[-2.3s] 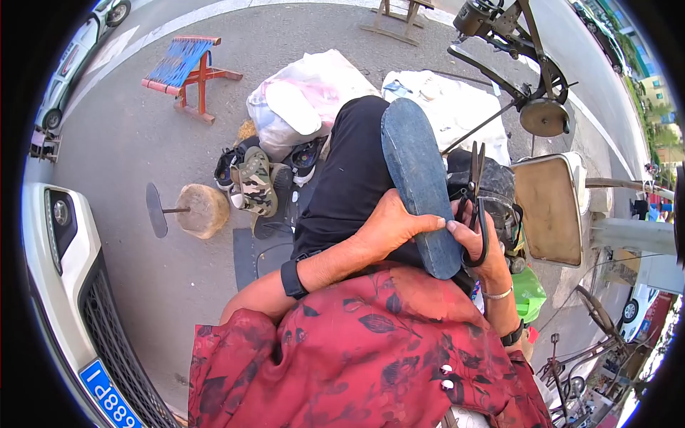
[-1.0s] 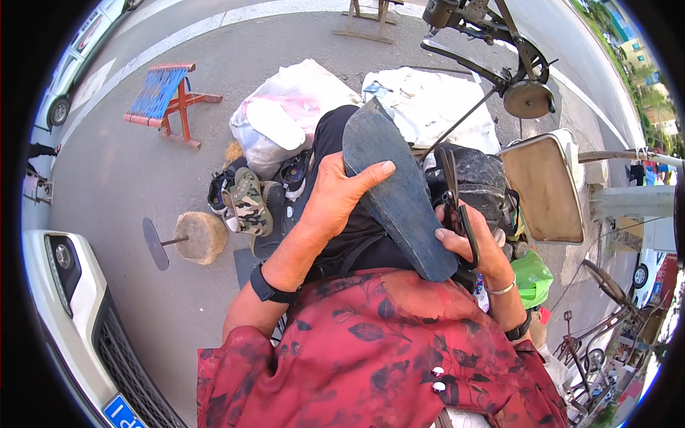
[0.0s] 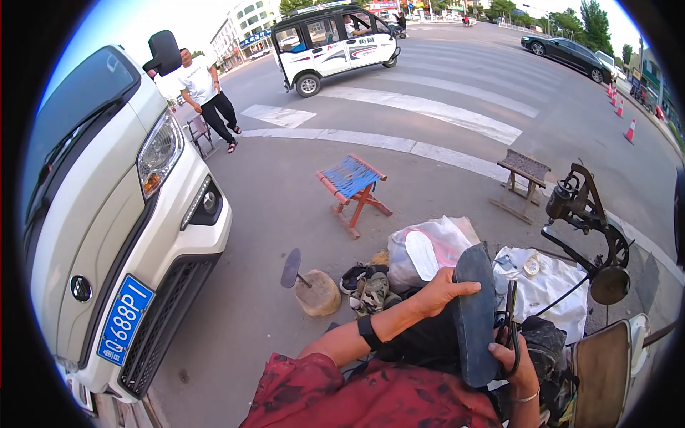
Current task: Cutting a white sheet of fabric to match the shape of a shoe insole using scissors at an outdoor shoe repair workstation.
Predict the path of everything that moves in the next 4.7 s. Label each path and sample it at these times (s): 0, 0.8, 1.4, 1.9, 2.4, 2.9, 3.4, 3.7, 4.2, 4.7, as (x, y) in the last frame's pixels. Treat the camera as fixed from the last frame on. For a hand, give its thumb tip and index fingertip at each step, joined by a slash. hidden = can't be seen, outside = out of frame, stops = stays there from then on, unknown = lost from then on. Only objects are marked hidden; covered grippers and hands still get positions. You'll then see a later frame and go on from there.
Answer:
plain blue denim insole: (475, 316) (452, 298) (440, 299) (449, 309) (444, 305) (450, 306) stops
blue and black two-tone insole: hidden (453, 223) (433, 226) (438, 230) (444, 235) (449, 239) stops
large black scissors: (510, 326) (499, 315) (471, 332) (473, 334) (465, 334) (468, 327) stops
left hand: (483, 287)/(486, 282) (454, 264)/(457, 257) (435, 260)/(437, 252) (445, 274)/(446, 262) (441, 274)/(442, 264) (447, 279)/(448, 270) (451, 282)/(450, 271) stops
right hand: (498, 346)/(496, 341) (487, 333)/(483, 333) (471, 363)/(469, 353) (469, 358)/(470, 348) (464, 357)/(471, 340) (459, 353)/(467, 338) (464, 351)/(473, 347) (463, 351)/(473, 347) (463, 350)/(472, 342) (466, 344)/(476, 337)

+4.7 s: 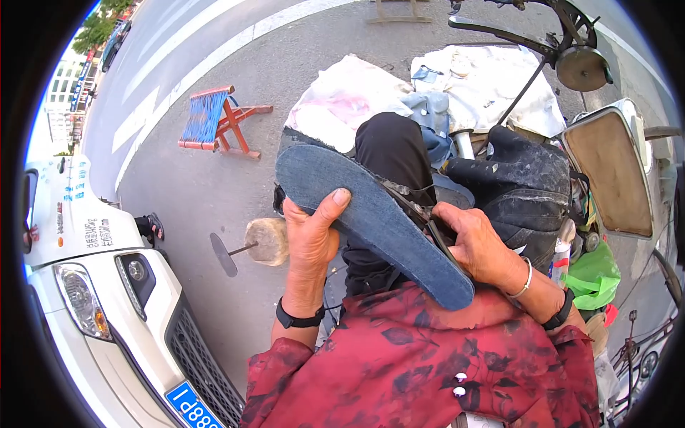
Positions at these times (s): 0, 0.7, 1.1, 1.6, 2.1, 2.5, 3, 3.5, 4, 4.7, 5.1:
plain blue denim insole: (372, 219) (372, 227) (376, 226) (381, 225) (387, 223) (398, 224) (411, 219) (424, 214) (420, 208) (401, 212) (396, 214)
blue and black two-tone insole: (298, 138) (292, 143) (297, 141) (305, 138) (320, 133) (341, 127) (368, 105) (405, 87) hidden hidden hidden
large black scissors: (420, 214) (421, 216) (423, 210) (426, 202) (433, 192) (442, 186) (458, 162) (479, 148) (489, 134) (484, 151) (477, 152)
left hand: (348, 194)/(334, 171) (344, 203)/(326, 167) (354, 204)/(335, 170) (362, 203)/(344, 170) (371, 203)/(361, 165) (385, 197)/(383, 171) (404, 188)/(408, 164) (423, 179)/(431, 159) (429, 180)/(440, 163) (415, 184)/(429, 164) (411, 185)/(423, 166)
right hand: (430, 245)/(440, 222) (425, 240)/(439, 216) (428, 239)/(444, 212) (429, 230)/(449, 207) (432, 221)/(450, 192) (442, 211)/(458, 183) (457, 194)/(474, 163) (478, 181)/(498, 158) (488, 178)/(502, 148) (502, 229)/(481, 178) (485, 234)/(472, 163)

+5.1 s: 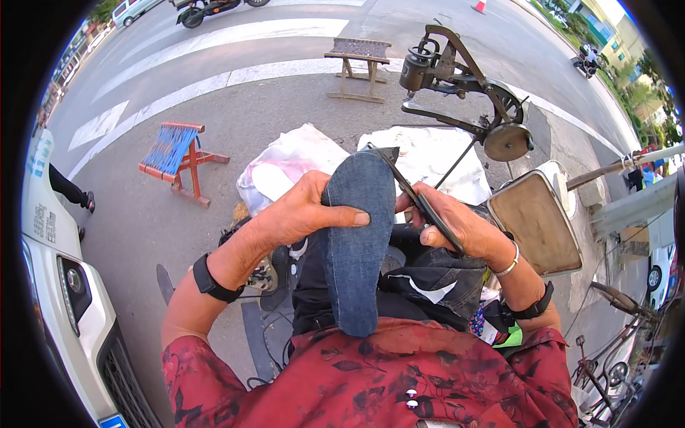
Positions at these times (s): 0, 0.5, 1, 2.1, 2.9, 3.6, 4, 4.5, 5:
plain blue denim insole: (358, 242) (355, 242) (352, 242) (338, 257) (305, 302) (182, 271) (252, 220) (308, 212) hidden
large black scissors: (417, 198) (419, 197) (425, 196) (425, 216) (386, 245) (324, 303) (327, 290) (341, 290) (341, 290)
left hand: (371, 219)/(378, 208) (371, 218)/(379, 209) (369, 220)/(374, 213) (357, 246)/(352, 238) (325, 285)/(318, 276) (161, 266)/(159, 265) (223, 209)/(219, 199) (297, 204)/(289, 180) (277, 180)/(288, 162)
right hand: (426, 244)/(412, 210) (422, 242)/(425, 213) (428, 242)/(436, 209) (430, 262)/(441, 212) (399, 278)/(411, 237) (354, 304)/(339, 284) (356, 291)/(344, 278) (371, 248)/(368, 228) (383, 231)/(367, 208)

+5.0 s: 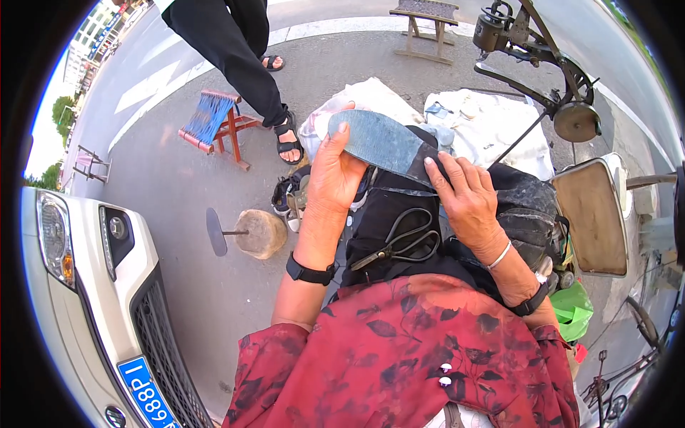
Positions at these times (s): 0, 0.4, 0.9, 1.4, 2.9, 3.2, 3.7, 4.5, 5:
plain blue denim insole: hidden hidden hidden hidden (389, 174) (386, 173) (390, 172) (409, 207) (393, 202)
blue and black two-tone insole: (387, 148) (389, 156) (395, 159) (448, 132) (394, 142) (431, 155) (401, 146) (392, 166) (474, 156)
left hand: (345, 123)/(357, 106) (339, 134)/(346, 117) (348, 126)/(356, 111) (404, 198)/(409, 180) (413, 152)/(395, 132) (384, 134)/(396, 129) (406, 153)/(399, 148) (378, 154)/(370, 141) (382, 182)/(376, 176)
right hand: (451, 188)/(438, 160) (439, 193)/(453, 146) (435, 177)/(437, 159) (476, 146)/(472, 139) (424, 196)/(414, 172) (453, 172)/(430, 174) (418, 216)/(415, 175) (427, 210)/(431, 169) (487, 214)/(490, 181)

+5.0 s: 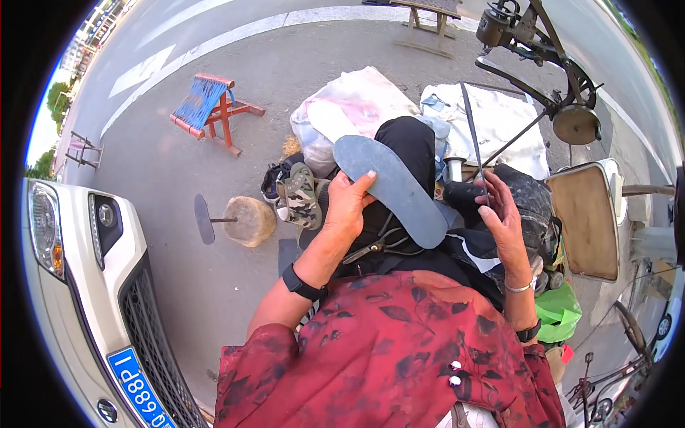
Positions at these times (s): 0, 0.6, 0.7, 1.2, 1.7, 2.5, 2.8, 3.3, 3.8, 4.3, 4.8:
plain blue denim insole: (390, 190) (413, 215) (412, 218) (374, 203) (374, 206) (367, 202) (366, 200) (365, 201) (365, 203) (360, 203) (359, 201)
blue and black two-tone insole: (476, 150) (441, 185) (433, 188) (387, 177) (390, 175) (384, 173) (384, 171) (383, 171) (383, 174) (378, 174) (376, 173)
copper-handled scissors: hidden (519, 309) (519, 309) (519, 309) (498, 303) (515, 319) (512, 311) (529, 313) stops
blue patterned cloth: hidden (524, 296) (524, 296) (524, 296) (524, 296) (524, 296) (524, 296) (522, 297) (538, 303) (521, 293) (509, 305)
left hand: (379, 170)/(373, 162) (379, 173)/(375, 142) (394, 162)/(402, 151) (365, 151)/(367, 143) (369, 150)/(372, 141) (364, 147)/(368, 140) stops
right hand: (486, 209)/(490, 176) (446, 238)/(469, 194) (443, 239)/(470, 198) (538, 268)/(536, 264) (488, 308)/(494, 308) (486, 317)/(493, 317) (468, 316)/(480, 313) (503, 306)/(500, 307) (531, 314)/(528, 313) (490, 301)/(507, 298) (492, 306)/(491, 308)

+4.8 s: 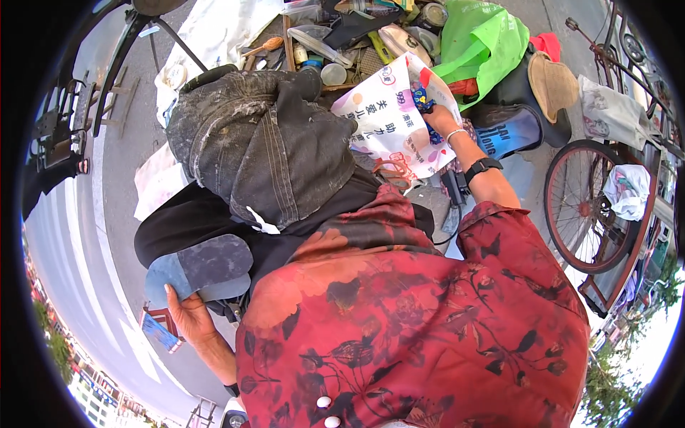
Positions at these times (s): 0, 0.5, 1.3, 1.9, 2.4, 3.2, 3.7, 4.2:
plain blue denim insole: (222, 290) (221, 288) (226, 293) (235, 280) (232, 290) (217, 288) (223, 291) (228, 287)
left hand: (171, 289)/(168, 277) (173, 287)/(170, 274) (178, 289)/(173, 278) (184, 273)/(182, 262) (183, 285)/(179, 278) (170, 288)/(170, 273) (174, 295)/(174, 280) (178, 292)/(176, 279)
right hand: (425, 116)/(429, 115) (415, 122)/(424, 109) (377, 121)/(369, 116) (389, 112)/(391, 107) (395, 123)/(395, 120) (425, 126)/(425, 117) (405, 122)/(422, 96) (411, 117)/(410, 115)

